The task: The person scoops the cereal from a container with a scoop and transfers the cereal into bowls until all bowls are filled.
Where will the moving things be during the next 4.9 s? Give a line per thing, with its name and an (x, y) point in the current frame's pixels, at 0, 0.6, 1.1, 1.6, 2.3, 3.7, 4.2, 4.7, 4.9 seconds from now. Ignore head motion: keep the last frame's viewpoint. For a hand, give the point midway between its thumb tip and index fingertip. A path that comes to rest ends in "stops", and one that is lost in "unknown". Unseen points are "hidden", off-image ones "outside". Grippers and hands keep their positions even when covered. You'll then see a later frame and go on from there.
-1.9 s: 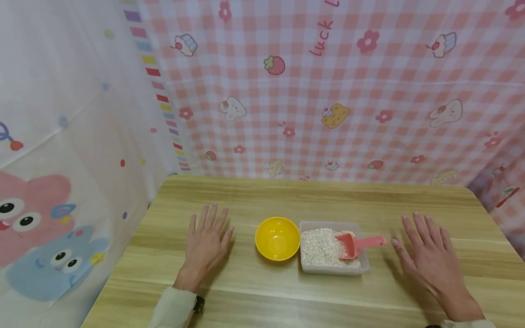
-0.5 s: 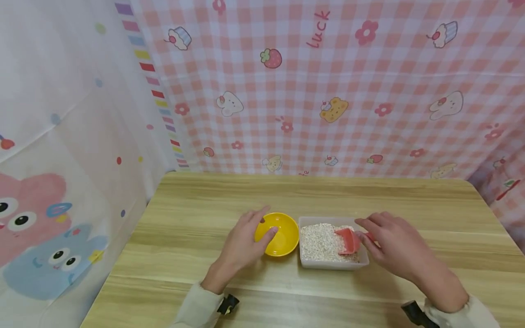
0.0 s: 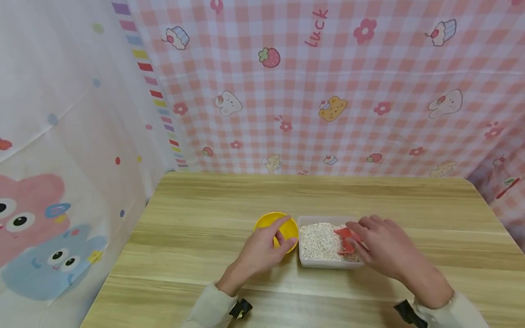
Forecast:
left hand: (291, 226) (304, 234) (305, 236) (304, 234) (304, 234) (266, 223) (267, 228) (271, 229) (271, 231)

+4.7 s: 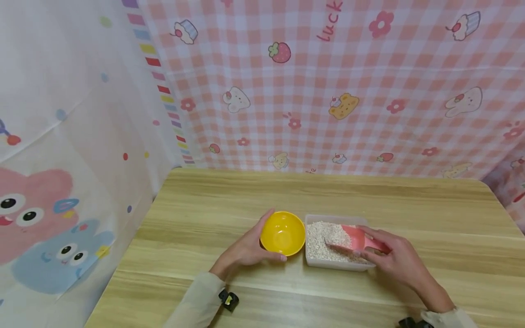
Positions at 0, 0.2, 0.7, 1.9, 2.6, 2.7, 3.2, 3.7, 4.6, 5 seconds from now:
pink plastic scoop: (357, 238) (356, 237) (357, 233) (324, 218) (312, 216) (310, 217) (304, 219) (299, 219) (335, 221) (354, 228)
right hand: (352, 237) (352, 235) (355, 231) (321, 217) (307, 217) (304, 217) (299, 218) (293, 218) (327, 220) (346, 226)

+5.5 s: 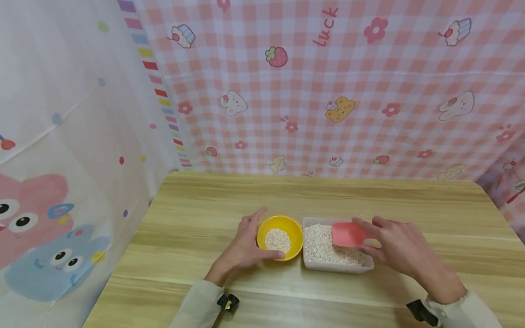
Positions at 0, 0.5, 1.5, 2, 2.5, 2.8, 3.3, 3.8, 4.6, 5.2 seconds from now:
pink plastic scoop: (355, 234) (355, 235) (342, 235) (332, 235) (331, 235) (332, 235) (336, 237) stops
left hand: (274, 226) (297, 231) (308, 239) stops
right hand: (349, 233) (349, 232) (338, 233) (326, 232) (322, 232) (324, 234) (331, 234) stops

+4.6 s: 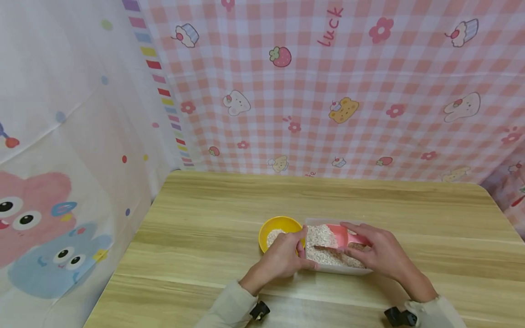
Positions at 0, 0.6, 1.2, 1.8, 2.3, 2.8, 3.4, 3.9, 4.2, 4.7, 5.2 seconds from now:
pink plastic scoop: (341, 237) (341, 236) (341, 235) (341, 236) (340, 235) (340, 237) (342, 235) (332, 225) (324, 221) (316, 223) (311, 224)
left hand: (309, 241) (309, 241) (289, 233) (270, 230) (275, 232) stops
right hand: (337, 234) (337, 234) (338, 232) (337, 232) (337, 233) (337, 234) (338, 233) (328, 223) (320, 220) (310, 221) (307, 222)

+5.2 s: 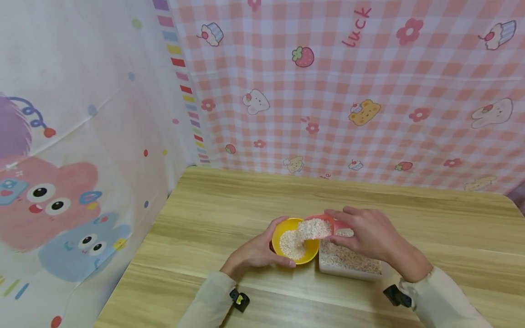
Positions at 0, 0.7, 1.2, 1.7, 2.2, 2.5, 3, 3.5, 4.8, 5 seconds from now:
pink plastic scoop: (326, 226) (321, 228) (325, 229) (357, 233) (374, 241) (378, 249) (377, 255) (375, 257) stops
left hand: (289, 235) (290, 235) (289, 235) (290, 235) (290, 235) (290, 235) (290, 235) (287, 231) (320, 240) (321, 242)
right hand: (323, 224) (314, 228) (319, 228) (349, 230) (368, 238) (372, 246) (373, 252) (371, 253) stops

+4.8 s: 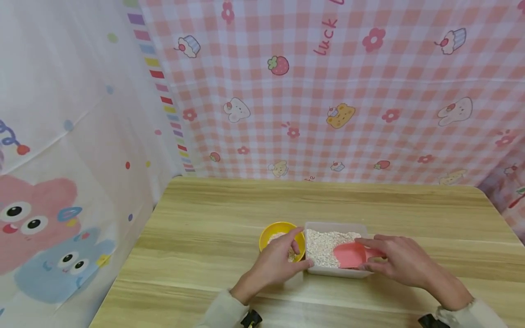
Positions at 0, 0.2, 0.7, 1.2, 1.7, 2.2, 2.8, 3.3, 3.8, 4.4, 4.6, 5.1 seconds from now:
pink plastic scoop: (356, 254) (356, 254) (355, 253) (352, 253) (347, 251) (342, 253) (340, 255) (340, 254) (342, 252) (344, 252) stops
right hand: (352, 251) (351, 251) (351, 251) (347, 248) (341, 248) (337, 250) (335, 250) (332, 249) (338, 247) (340, 246) stops

